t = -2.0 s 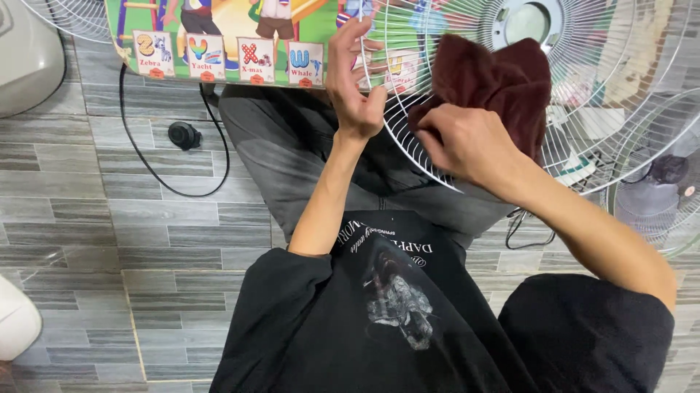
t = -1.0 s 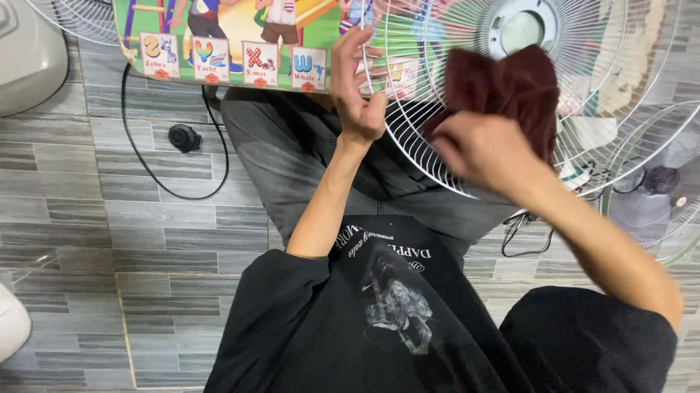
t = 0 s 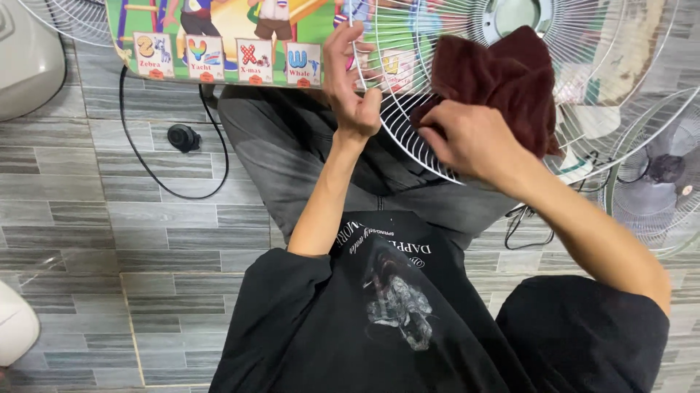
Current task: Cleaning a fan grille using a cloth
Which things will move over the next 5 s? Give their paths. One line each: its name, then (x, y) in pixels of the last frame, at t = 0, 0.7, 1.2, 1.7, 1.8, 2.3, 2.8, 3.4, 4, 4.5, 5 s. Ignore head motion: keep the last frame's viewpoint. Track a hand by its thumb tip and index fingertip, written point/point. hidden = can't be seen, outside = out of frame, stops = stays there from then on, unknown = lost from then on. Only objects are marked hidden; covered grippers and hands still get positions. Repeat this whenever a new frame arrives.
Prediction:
dark maroon cloth: (498, 85) (522, 81) (516, 86) (523, 80) (520, 77) (507, 82) (506, 70) (502, 65) (502, 61) (509, 39) (539, 77)
left hand: (373, 92)/(361, 28) (373, 92)/(358, 26) (372, 92)/(358, 23) (392, 88)/(362, 14) (397, 88)/(364, 12) (382, 90)/(381, 63) (377, 90)/(374, 59) (374, 86)/(371, 60) (374, 85)/(372, 60) (373, 84)/(371, 60) (374, 93)/(371, 68)
right hand: (429, 132)/(429, 123) (452, 107)/(452, 102) (444, 140)/(444, 132) (453, 103)/(459, 97) (446, 99)/(449, 93) (433, 125)/(433, 117) (441, 94)/(444, 86) (438, 89)/(442, 81) (447, 88)/(456, 81) (485, 57)/(497, 52) (463, 134)/(457, 94)

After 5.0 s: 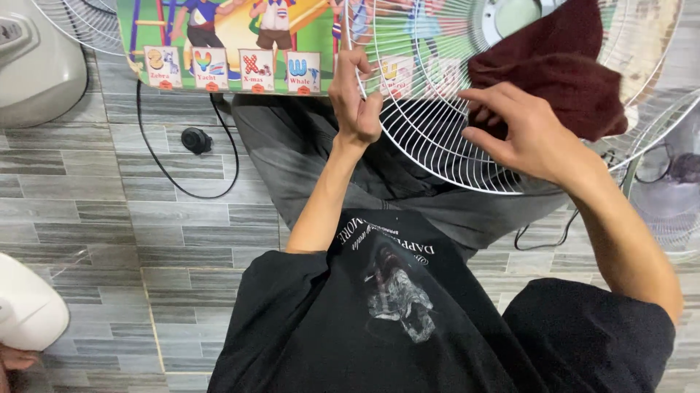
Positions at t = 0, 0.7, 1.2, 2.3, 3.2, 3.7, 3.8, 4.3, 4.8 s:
dark maroon cloth: (547, 74) (521, 85) (519, 83) (528, 67) (514, 71) (508, 75) (508, 71) (504, 73) (509, 68)
left hand: (375, 96)/(371, 71) (376, 109)/(372, 81) (376, 107)/(371, 82) (376, 104)/(372, 80) (382, 107)/(361, 41) (376, 104)/(364, 46) (376, 105)/(365, 54) (377, 103)/(366, 65) (380, 106)/(367, 66)
right hand: (468, 135)/(460, 94) (447, 161)/(425, 125) (468, 150)/(443, 129) (464, 94)/(461, 84) (448, 73)/(454, 75) (428, 130)/(424, 118) (439, 116)/(436, 106) (423, 123)/(420, 117) (447, 91)/(449, 86)

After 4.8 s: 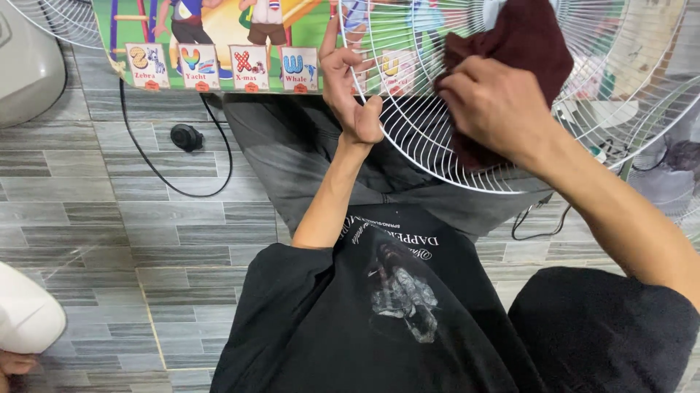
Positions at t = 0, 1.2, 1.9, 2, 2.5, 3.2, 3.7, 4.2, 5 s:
dark maroon cloth: (512, 63) (514, 60) (514, 62) (509, 76) (512, 69) (521, 61) (517, 64) (518, 67) (510, 78)
left hand: (377, 103)/(364, 61) (372, 103)/(358, 68) (381, 96)/(370, 47) (378, 94)/(367, 70) (378, 99)/(364, 79) (383, 92)/(371, 68) (380, 96)/(369, 65) (383, 90)/(369, 68) (384, 94)/(370, 78)
right hand: (447, 87)/(449, 82) (458, 103)/(457, 98) (443, 120)/(439, 113) (435, 137)/(431, 127) (438, 132)/(437, 127) (463, 111)/(464, 104) (454, 123)/(450, 119) (457, 116)/(461, 109) (430, 138)/(425, 126)

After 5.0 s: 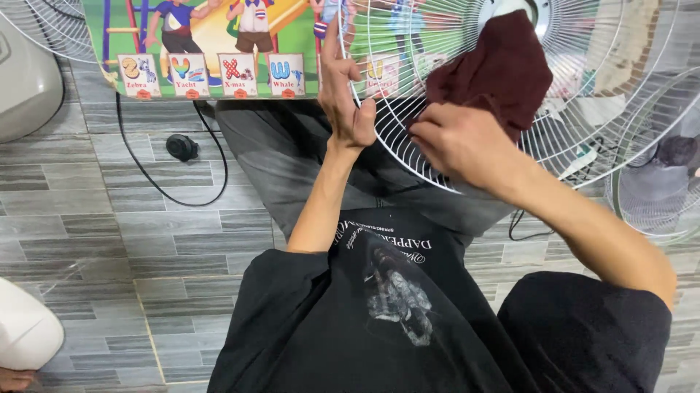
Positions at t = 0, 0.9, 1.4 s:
right hand: (420, 139)/(415, 128) (414, 132)/(411, 121) (433, 101)/(445, 110)

